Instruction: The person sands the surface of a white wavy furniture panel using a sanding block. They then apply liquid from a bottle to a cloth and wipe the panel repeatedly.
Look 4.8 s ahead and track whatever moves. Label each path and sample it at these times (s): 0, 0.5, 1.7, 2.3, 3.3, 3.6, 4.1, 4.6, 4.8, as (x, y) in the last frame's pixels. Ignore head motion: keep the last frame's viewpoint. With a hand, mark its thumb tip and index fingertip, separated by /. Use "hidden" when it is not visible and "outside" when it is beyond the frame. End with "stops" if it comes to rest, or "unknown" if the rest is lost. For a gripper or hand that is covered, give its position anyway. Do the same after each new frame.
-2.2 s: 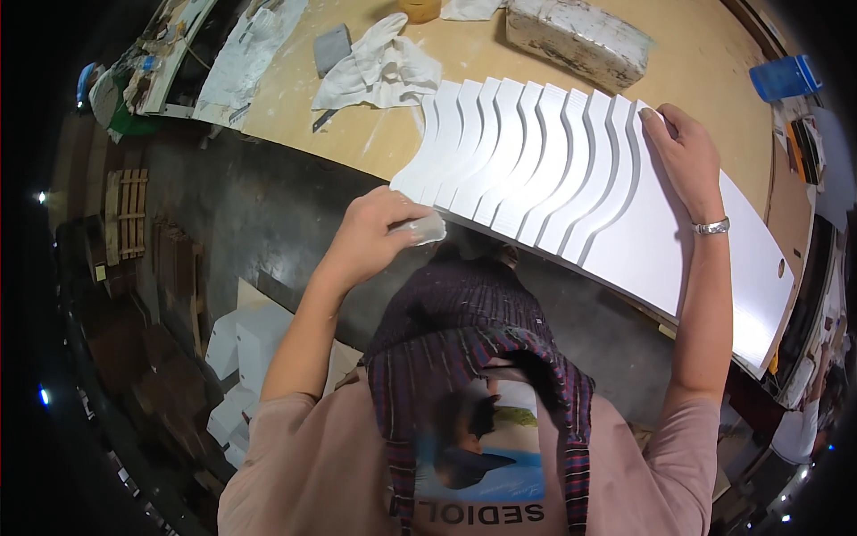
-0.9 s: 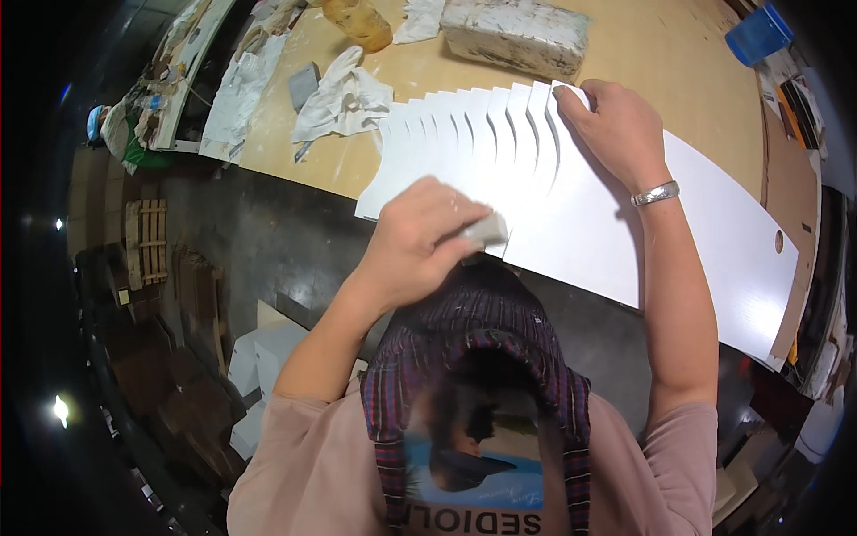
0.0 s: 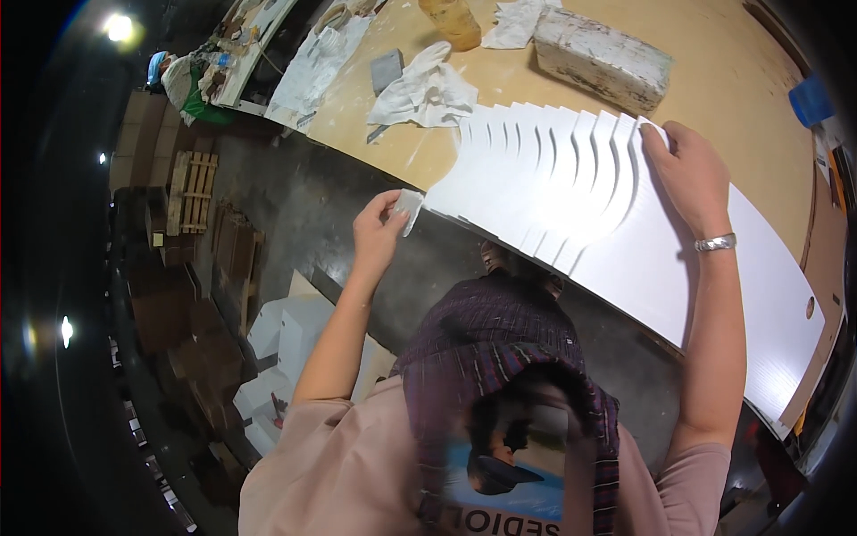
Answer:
small grey sanding block: (407, 209) (418, 208) (434, 183) (433, 131) (462, 124) (462, 138) (471, 94) (434, 120) (413, 164)
left hand: (406, 212)/(404, 194) (416, 208)/(420, 195) (429, 191)/(430, 177) (423, 126)/(437, 120) (462, 126)/(464, 112) (454, 139)/(459, 123) (468, 98)/(470, 86) (433, 119)/(427, 105) (413, 163)/(407, 149)
right hand: (649, 129)/(666, 154) (665, 132)/(684, 158) (671, 133)/(686, 155) (668, 131)/(684, 154) (666, 140)/(682, 164) (664, 136)/(684, 162) (651, 138)/(678, 167) (642, 150)/(670, 162) (642, 155)/(669, 158)

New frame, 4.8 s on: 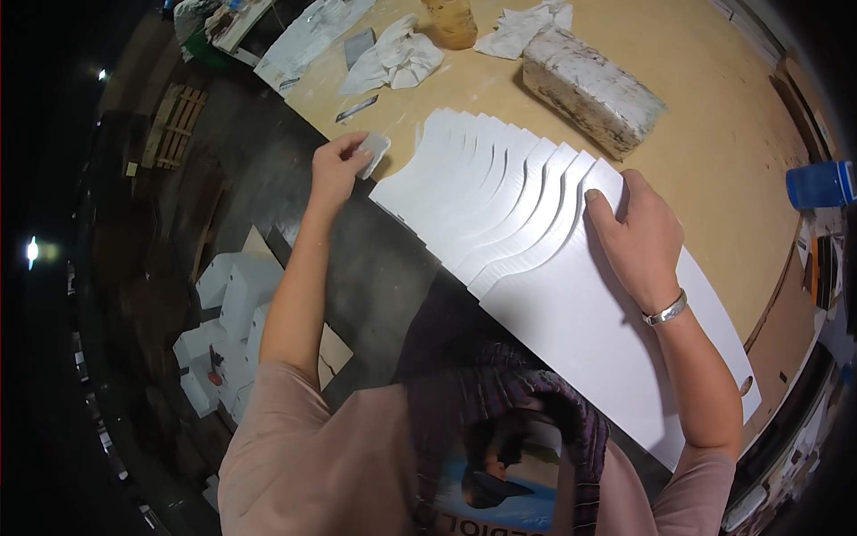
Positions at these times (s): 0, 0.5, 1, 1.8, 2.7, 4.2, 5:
small grey sanding block: (372, 153) (424, 161) (442, 152) (410, 181) (458, 127) (468, 130) (500, 116)
left hand: (372, 152)/(371, 137) (417, 167)/(421, 149) (431, 155)/(437, 140) (402, 183)/(412, 175) (451, 133)/(455, 117) (465, 130)/(472, 113) (492, 119)/(500, 100)
right hand: (596, 197)/(626, 206) (599, 199)/(626, 195) (607, 201)/(634, 187) (617, 206)/(636, 186) (614, 203)/(632, 181) stops

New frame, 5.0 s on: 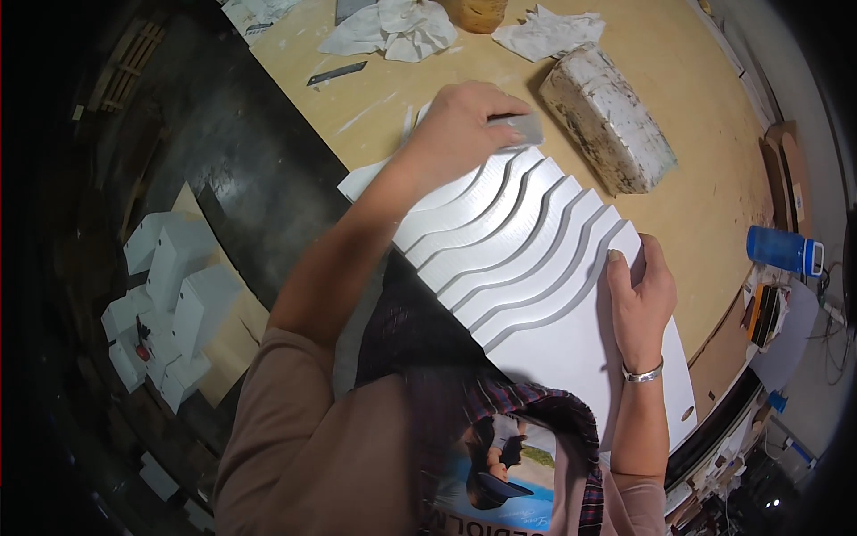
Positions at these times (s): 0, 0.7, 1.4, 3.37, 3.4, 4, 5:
small grey sanding block: (520, 130) (489, 201) (453, 243) (424, 215) (422, 213) (448, 202) (493, 178)
left hand: (511, 132)/(524, 111) (484, 203)/(501, 183) (436, 237)/(460, 221) (411, 221)/(426, 194) (407, 222)/(421, 196) (432, 211)/(450, 189) (484, 173)/(493, 152)
right hand: (613, 254)/(634, 238) (612, 255)/(632, 239) (612, 250)/(634, 236) (608, 243)/(629, 256) (608, 244)/(629, 257) (609, 243)/(628, 240) (619, 238)/(629, 257)

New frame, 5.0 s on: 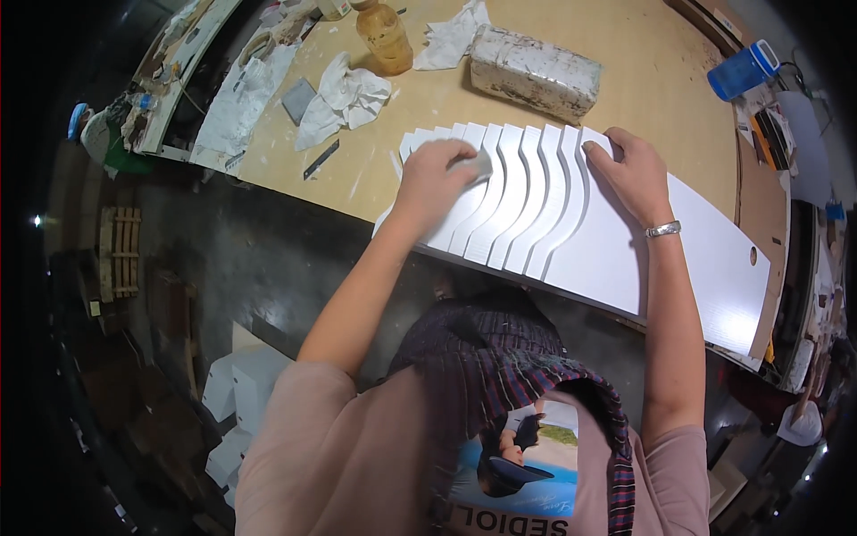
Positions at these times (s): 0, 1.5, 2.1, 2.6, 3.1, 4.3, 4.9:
small grey sanding block: (475, 166) (399, 223) (404, 225) (429, 240) (422, 259) (475, 265) (519, 242)
left hand: (467, 167)/(464, 148) (394, 225)/(384, 202) (406, 230)/(401, 206) (422, 246)/(429, 224) (419, 265)/(424, 244) (474, 273)/(481, 250) (513, 255)/(521, 228)
right hand: (589, 147)/(611, 158) (590, 142)/(606, 139) (589, 138)/(610, 150) (596, 138)/(610, 150) (598, 140)/(612, 147) (594, 140)/(617, 157) (594, 139)/(617, 157)

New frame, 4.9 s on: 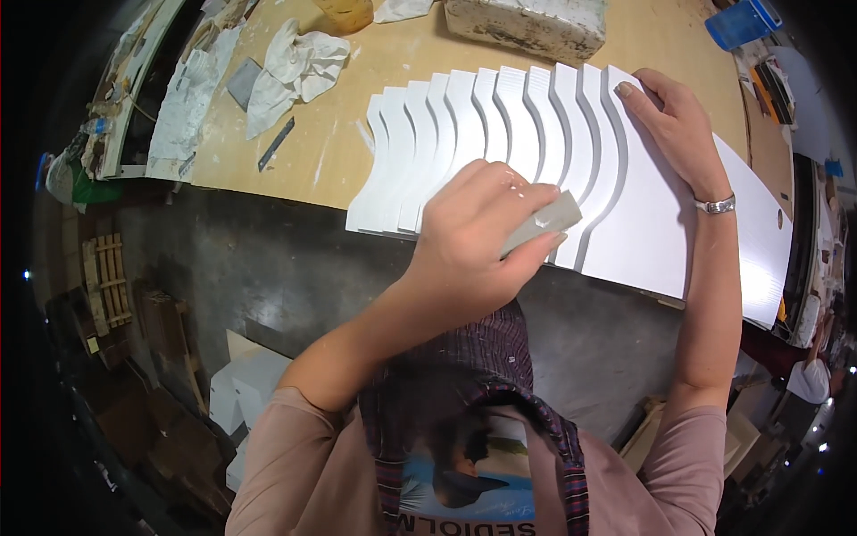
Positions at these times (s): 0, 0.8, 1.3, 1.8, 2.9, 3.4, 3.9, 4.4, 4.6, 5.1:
small grey sanding block: (546, 221) (503, 299) (370, 212) (392, 198) (415, 101) (422, 67) (309, 82) (204, 91) (205, 98) (205, 98)
large crumpled white cloth: (296, 71) (296, 71) (296, 71) (296, 71) (296, 71) (296, 71) (296, 71) (296, 71) (296, 71) (367, 59)
left hand: (538, 238)/(549, 202) (503, 314)/(513, 276) (373, 220)/(368, 194) (388, 206)/(390, 181) (415, 110)/(412, 90) (420, 76)/(416, 57) (314, 89)/(305, 75) (207, 94)/(198, 87) (261, 60)/(255, 53) (326, 67)/(347, 42)
right hand: (619, 85)/(643, 107) (627, 87)/(640, 96) (628, 90)/(640, 101) (631, 90)/(643, 101) (631, 91)/(641, 105) (628, 92)/(641, 103) (634, 97)/(644, 104) (638, 101)/(645, 102) stops

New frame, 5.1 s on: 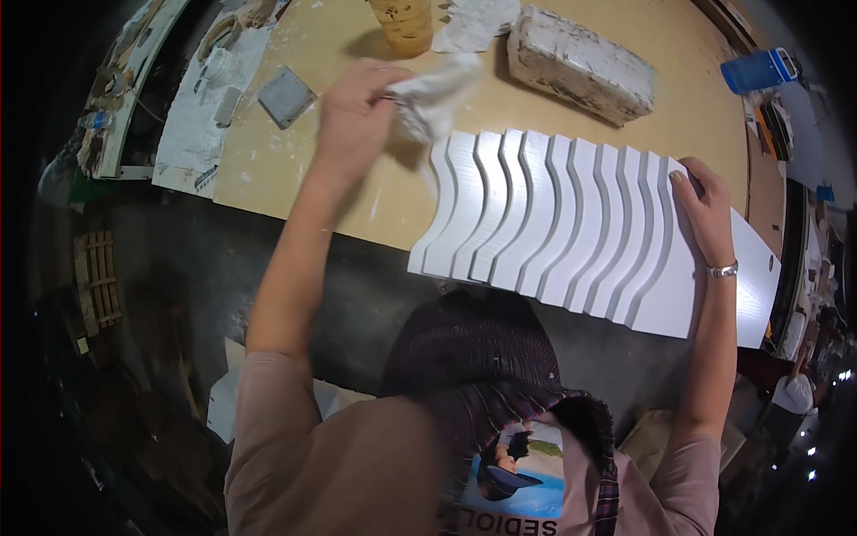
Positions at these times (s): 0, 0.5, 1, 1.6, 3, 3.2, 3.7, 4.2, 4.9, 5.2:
large crumpled white cloth: (428, 98) (431, 278) (497, 212) (502, 146) (468, 223) (421, 304) (446, 301) (504, 281) (514, 212) (439, 305)
stack of white wavy panels: (600, 230) (600, 230) (600, 230) (600, 230) (607, 216) (608, 223) (593, 208) (603, 222) stops
left hand: (385, 101)/(410, 76) (418, 262)/(443, 258) (487, 224)/(516, 214) (492, 152)/(511, 147) (453, 245)/(467, 235) (408, 294)/(420, 294) (427, 291)/(442, 280) (497, 288)/(513, 273) (509, 215)/(527, 204) (427, 307)/(437, 303)
right hand: (674, 174)/(678, 171) (662, 166)/(668, 170) (654, 161)/(666, 176) (652, 158)/(663, 173) (659, 149)/(674, 168) (652, 140)/(654, 146) (508, 141)/(523, 129) (585, 108)/(590, 93) (638, 154)/(654, 178) (638, 157)/(654, 180)

